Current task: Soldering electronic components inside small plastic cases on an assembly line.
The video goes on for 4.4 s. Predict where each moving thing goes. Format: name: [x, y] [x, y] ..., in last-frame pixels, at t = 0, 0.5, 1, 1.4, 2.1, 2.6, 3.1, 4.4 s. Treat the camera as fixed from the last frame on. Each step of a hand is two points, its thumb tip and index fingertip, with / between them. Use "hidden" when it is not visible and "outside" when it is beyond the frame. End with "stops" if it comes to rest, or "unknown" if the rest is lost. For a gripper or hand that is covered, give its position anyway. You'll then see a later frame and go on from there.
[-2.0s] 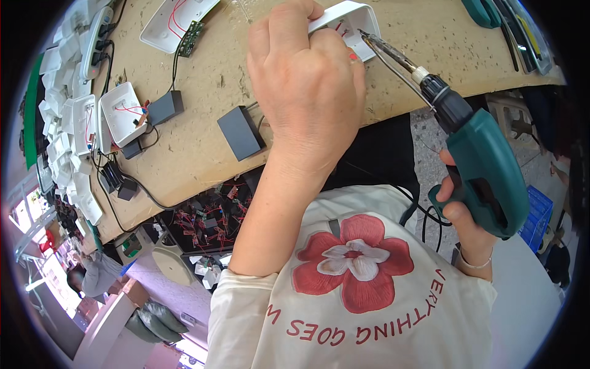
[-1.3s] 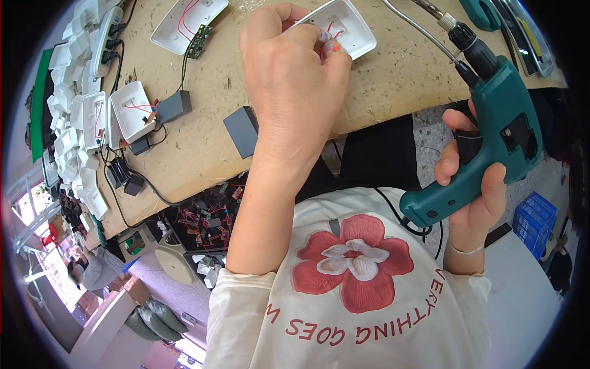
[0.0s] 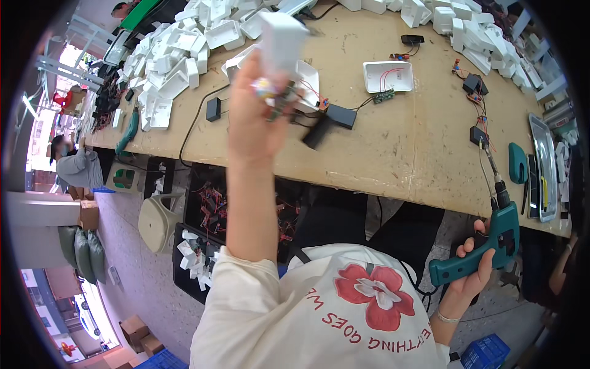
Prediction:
teal soldering gun: [502, 234] [497, 232] [496, 223] [488, 193] [483, 183] stops
white plastic case with wired circuit: [281, 42] [289, 56] [280, 61] stops
white plastic case with wired circuit: [388, 77] [388, 77] [410, 103] [447, 157] stops
left hand: [274, 73]/[274, 42] [315, 61]/[290, 28] [395, 98]/[391, 85] [428, 162]/[434, 137] [425, 163]/[427, 153] [426, 161]/[434, 156] [427, 164]/[434, 154] [430, 165]/[433, 159]
right hand: [492, 249]/[491, 219] [488, 248]/[486, 218] [488, 239]/[483, 209] [486, 208]/[475, 174] [483, 192]/[472, 165] stops

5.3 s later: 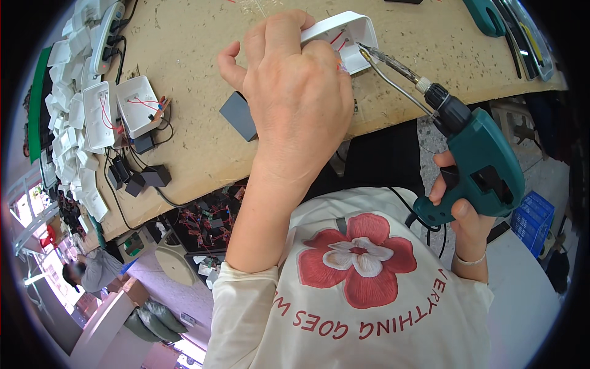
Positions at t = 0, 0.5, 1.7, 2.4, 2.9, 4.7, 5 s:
teal soldering gun: [479, 159] [477, 147] [473, 142] [458, 157] [456, 164] [471, 152] [471, 149]
left hand: [329, 64]/[325, 50] [338, 55]/[333, 45] [336, 61]/[333, 59] unknown
right hand: [459, 204]/[460, 138] [452, 192]/[458, 127] [443, 190]/[454, 135] [431, 198]/[455, 146] [428, 201]/[460, 145] [432, 196]/[452, 137] [432, 193]/[452, 136]

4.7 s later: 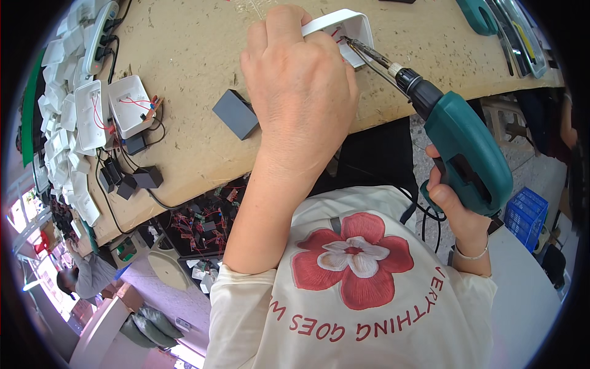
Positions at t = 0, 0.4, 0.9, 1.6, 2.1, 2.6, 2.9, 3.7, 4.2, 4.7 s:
teal soldering gun: [466, 148] [466, 145] [472, 151] [473, 149] [496, 167] [488, 163] [487, 162] stops
right hand: [429, 192]/[446, 133] [428, 189]/[446, 133] [433, 196]/[452, 136] [437, 197]/[456, 133] [468, 211]/[469, 151] [461, 208]/[467, 145] stops

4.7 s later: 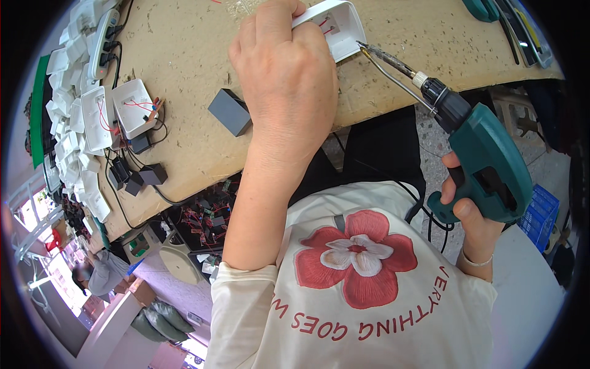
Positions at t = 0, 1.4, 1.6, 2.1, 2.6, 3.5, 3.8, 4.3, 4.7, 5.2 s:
teal soldering gun: [487, 157] [467, 138] [466, 135] [465, 131] [460, 136] [451, 145] [484, 152] [503, 151] stops
white plastic case with wired circuit: [332, 30] [333, 26] [332, 26] [328, 26] [336, 25] [331, 26] [322, 21] [312, 15] stops
left hand: [315, 47]/[315, 36] [325, 54]/[317, 44] [325, 54]/[317, 42] [331, 38]/[323, 33] [325, 41]/[322, 36] [324, 53]/[317, 42] [312, 38]/[302, 34] [307, 30]/[286, 29] [305, 29]/[285, 27] [304, 23]/[294, 28]
right hand: [459, 204]/[466, 138] [430, 185]/[445, 125] [429, 183]/[445, 124] [427, 177]/[438, 142] [424, 185]/[443, 136] [421, 184]/[450, 124] [437, 202]/[453, 147] [467, 209]/[474, 129] [464, 208]/[478, 124] [475, 207]/[477, 126]

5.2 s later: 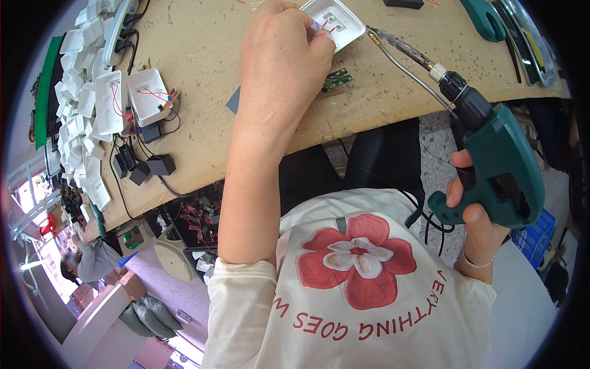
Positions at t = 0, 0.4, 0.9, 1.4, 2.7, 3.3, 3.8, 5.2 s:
teal soldering gun: [501, 159] [495, 148] [491, 117] [494, 105] [501, 102] [530, 122] [447, 48] [456, 50]
white plastic case with wired circuit: [332, 24] [338, 22] [348, 24] [354, 25] [354, 25] [351, 23] [343, 24] [338, 22]
left hand: [326, 32]/[315, 35] [330, 33]/[321, 32] [338, 34]/[328, 29] [342, 37]/[335, 30] [339, 36]/[334, 30] [334, 34]/[327, 29] [334, 34]/[327, 28] [324, 33]/[315, 23]
right hand: [472, 210]/[477, 138] [466, 200]/[475, 126] [461, 174]/[479, 108] [467, 165]/[485, 96] [474, 171]/[490, 99] [519, 173]/[493, 83] [452, 34]/[395, 17] [484, 71]/[422, 31]

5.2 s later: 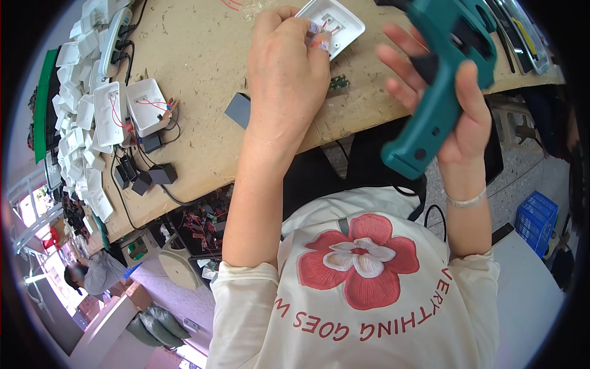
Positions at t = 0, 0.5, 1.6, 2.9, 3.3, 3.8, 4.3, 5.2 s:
teal soldering gun: [447, 46] [501, 144] [505, 121] [488, 118] [489, 122] [495, 102] [489, 90] [493, 84]
white plastic case with wired circuit: [330, 26] [327, 35] [327, 35] [339, 48] [123, 60] [216, 44] stops
empty white plastic case: hidden hidden hidden hidden hidden outside outside [360, 38]
left hand: [318, 38]/[309, 28] [317, 54]/[312, 41] [317, 53]/[309, 40] [321, 58]/[317, 47] [132, 74]/[126, 65] outside outside [342, 75]/[357, 48]
right hand: [475, 65]/[413, 29] [502, 161]/[487, 128] [509, 161]/[481, 102] [494, 148]/[462, 104] [494, 151]/[467, 110] [498, 134]/[472, 92] [494, 119]/[467, 81] [502, 120]/[467, 71]

